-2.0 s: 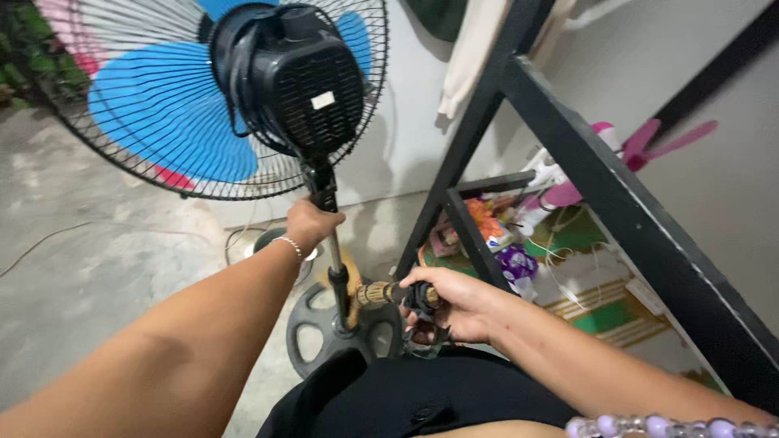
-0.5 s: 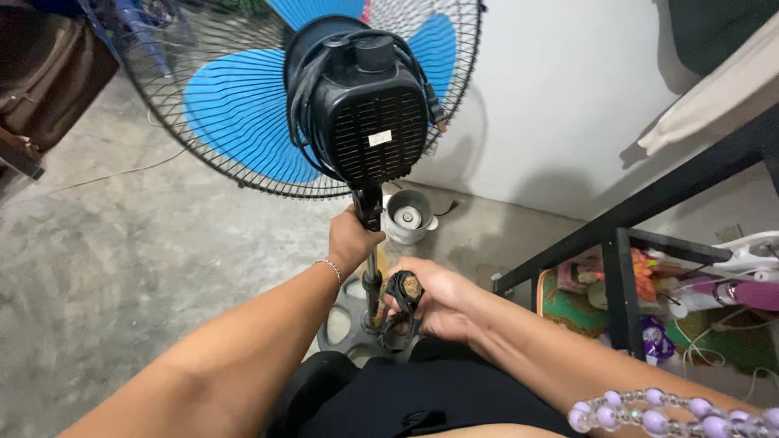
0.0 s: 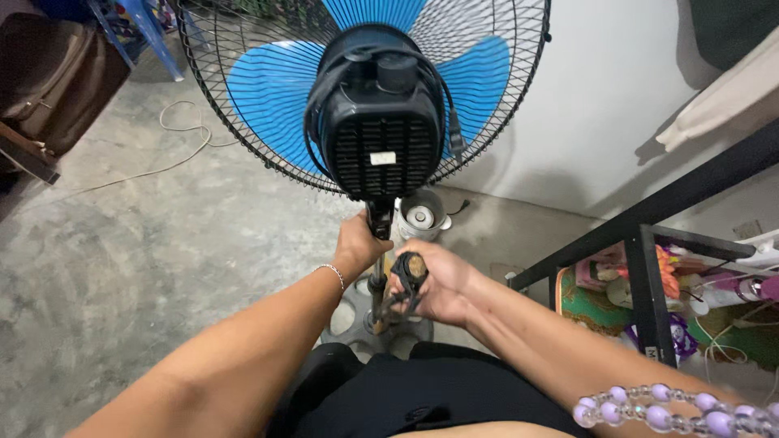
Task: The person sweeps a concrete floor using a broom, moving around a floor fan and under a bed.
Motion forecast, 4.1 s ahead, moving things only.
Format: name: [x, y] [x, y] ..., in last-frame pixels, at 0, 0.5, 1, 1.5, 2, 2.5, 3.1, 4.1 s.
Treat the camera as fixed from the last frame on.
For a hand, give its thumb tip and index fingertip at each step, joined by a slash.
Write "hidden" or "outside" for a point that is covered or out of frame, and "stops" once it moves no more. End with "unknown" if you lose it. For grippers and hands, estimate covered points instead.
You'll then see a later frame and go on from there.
black pedestal fan with blue blades: [375, 140] [315, 117] [293, 107] [318, 120] [338, 119] [302, 94] [170, 67] [157, 96]
straw broom with black grip: [399, 277] [357, 257] [301, 205] [311, 302] [239, 313] [194, 289] [147, 243] [270, 202]
left hand: [391, 242]/[377, 222] [347, 226]/[332, 210] [313, 214]/[302, 200] [319, 219]/[309, 199] [309, 207]/[312, 187] [275, 171]/[274, 167] [160, 129]/[161, 128] [256, 193]/[243, 207]
right hand: [399, 251]/[400, 267] [357, 233]/[358, 245] [319, 205]/[319, 215] [331, 289]/[322, 300] [271, 290]/[259, 303] [233, 263]/[220, 277] [196, 226]/[186, 241] [325, 187]/[313, 204]

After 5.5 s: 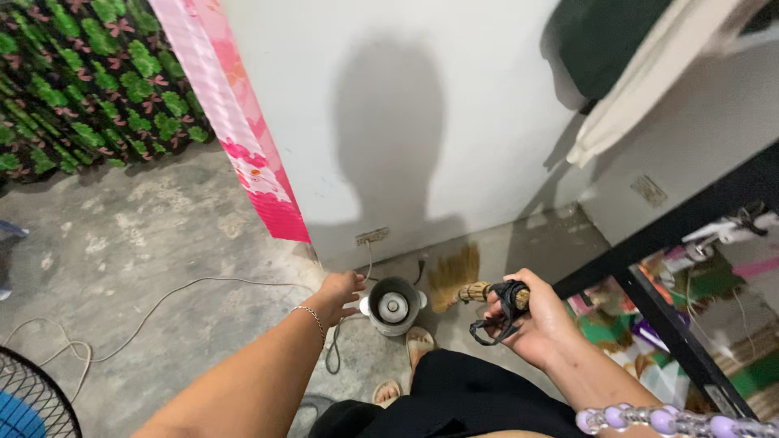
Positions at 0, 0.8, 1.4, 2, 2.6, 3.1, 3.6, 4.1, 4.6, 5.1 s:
straw broom with black grip: [477, 292] [478, 282] [532, 256] [602, 169] [632, 139] [604, 193] [589, 197] [562, 197] [573, 180] [564, 204]
left hand: [354, 276]/[364, 278] [360, 253]/[369, 256] [413, 228]/[418, 233] [514, 167]/[509, 173] [558, 122]/[550, 131] [552, 110]/[549, 112] [552, 114]/[546, 117] [535, 117]/[529, 122] [508, 129]/[498, 129] [438, 209]/[423, 209]
right hand: [510, 276]/[497, 292] [511, 263]/[503, 275] [561, 249]/[549, 261] [615, 165]/[608, 177] [638, 138]/[628, 149] [590, 201]/[586, 209] [598, 214]/[594, 217] [563, 206]/[561, 213] [589, 190]/[588, 196] [568, 206]/[570, 211]

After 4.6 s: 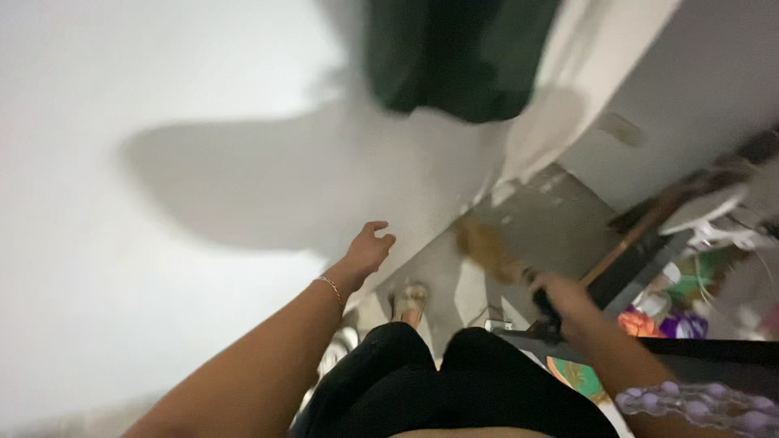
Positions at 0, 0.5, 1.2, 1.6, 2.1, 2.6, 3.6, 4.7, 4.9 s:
straw broom with black grip: [511, 270] [511, 289] [455, 425] [472, 436] outside outside outside outside outside
left hand: [393, 242]/[384, 230] outside outside outside outside outside outside outside outside
right hand: [537, 285]/[538, 294] [518, 291]/[522, 297] [522, 392]/[523, 389] [469, 429]/[473, 429] outside outside outside outside outside

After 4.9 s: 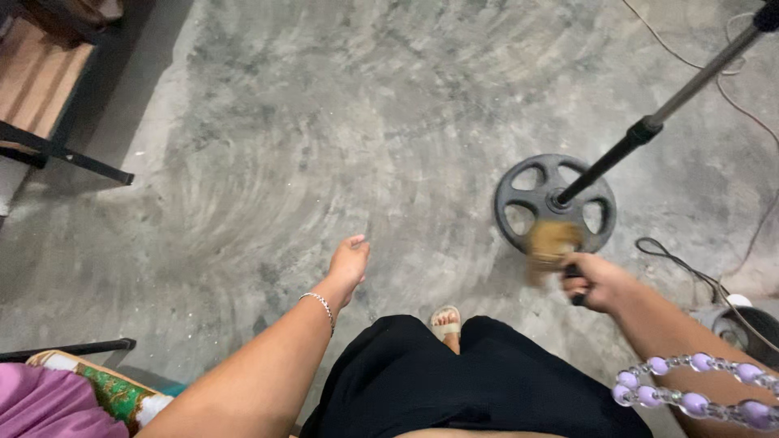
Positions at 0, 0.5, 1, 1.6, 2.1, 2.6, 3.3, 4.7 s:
straw broom with black grip: [560, 259] [561, 230] [433, 234] [426, 242] [571, 335] [462, 238] [553, 430] [303, 294]
left hand: [368, 246]/[363, 237] [360, 241]/[355, 234] [336, 274]/[331, 268] [443, 232]/[458, 240] [544, 298]/[570, 293] [632, 435]/[656, 431] outside outside
right hand: [563, 262]/[567, 266] [590, 279]/[589, 279] [493, 239]/[486, 240] [492, 237]/[465, 229] [581, 283]/[601, 285] [466, 224]/[482, 219] [533, 364]/[547, 360] [336, 276]/[343, 276]

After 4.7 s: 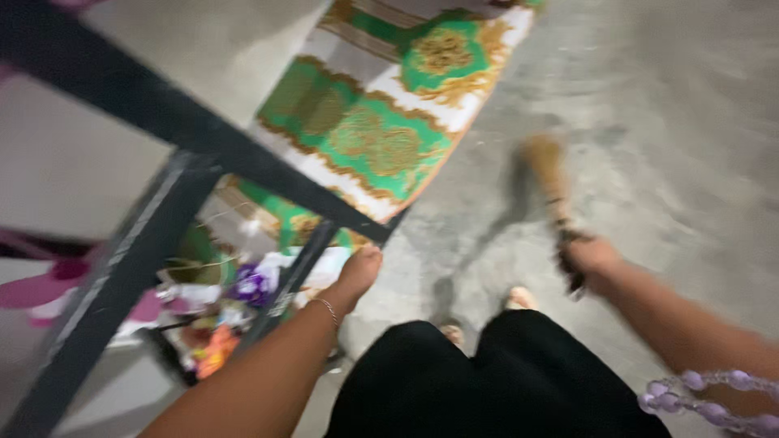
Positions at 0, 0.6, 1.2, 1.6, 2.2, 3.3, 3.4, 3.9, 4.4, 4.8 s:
straw broom with black grip: [557, 207] [602, 225] outside outside [646, 211] [710, 220] [744, 253] outside outside outside
left hand: [380, 256]/[380, 266] [459, 206]/[461, 212] [620, 163]/[619, 164] [640, 147]/[642, 148] [619, 96]/[613, 103] [686, 100]/[679, 109] [692, 112]/[685, 119] outside outside outside
right hand: [565, 243]/[562, 249] [639, 229]/[637, 244] outside outside [633, 258]/[626, 251] [683, 270]/[677, 264] [693, 304]/[690, 296] outside outside outside

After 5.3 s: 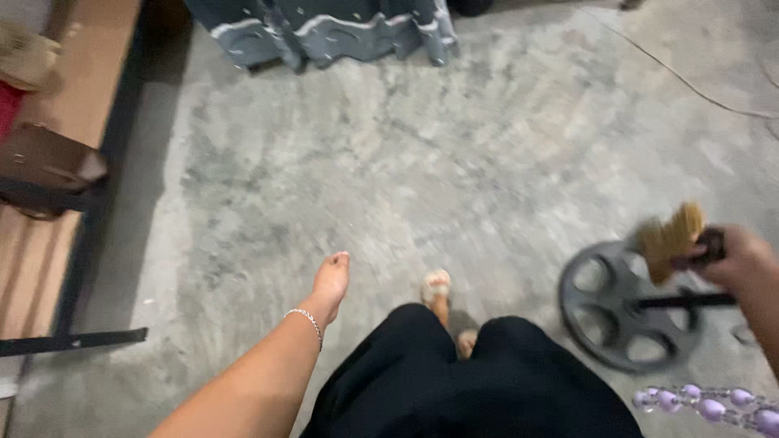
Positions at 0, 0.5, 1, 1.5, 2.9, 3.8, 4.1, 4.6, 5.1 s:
straw broom with black grip: [682, 246] [430, 229] [564, 141] [599, 156] [597, 93] outside outside outside outside
left hand: [344, 254]/[346, 256] [282, 221]/[286, 226] [336, 157]/[349, 166] [406, 77]/[409, 105] [501, 39]/[499, 59] outside outside outside outside
right hand: [696, 227]/[686, 223] [450, 230]/[445, 234] [612, 168]/[603, 176] [600, 154]/[595, 158] [594, 96]/[588, 98] outside outside outside outside

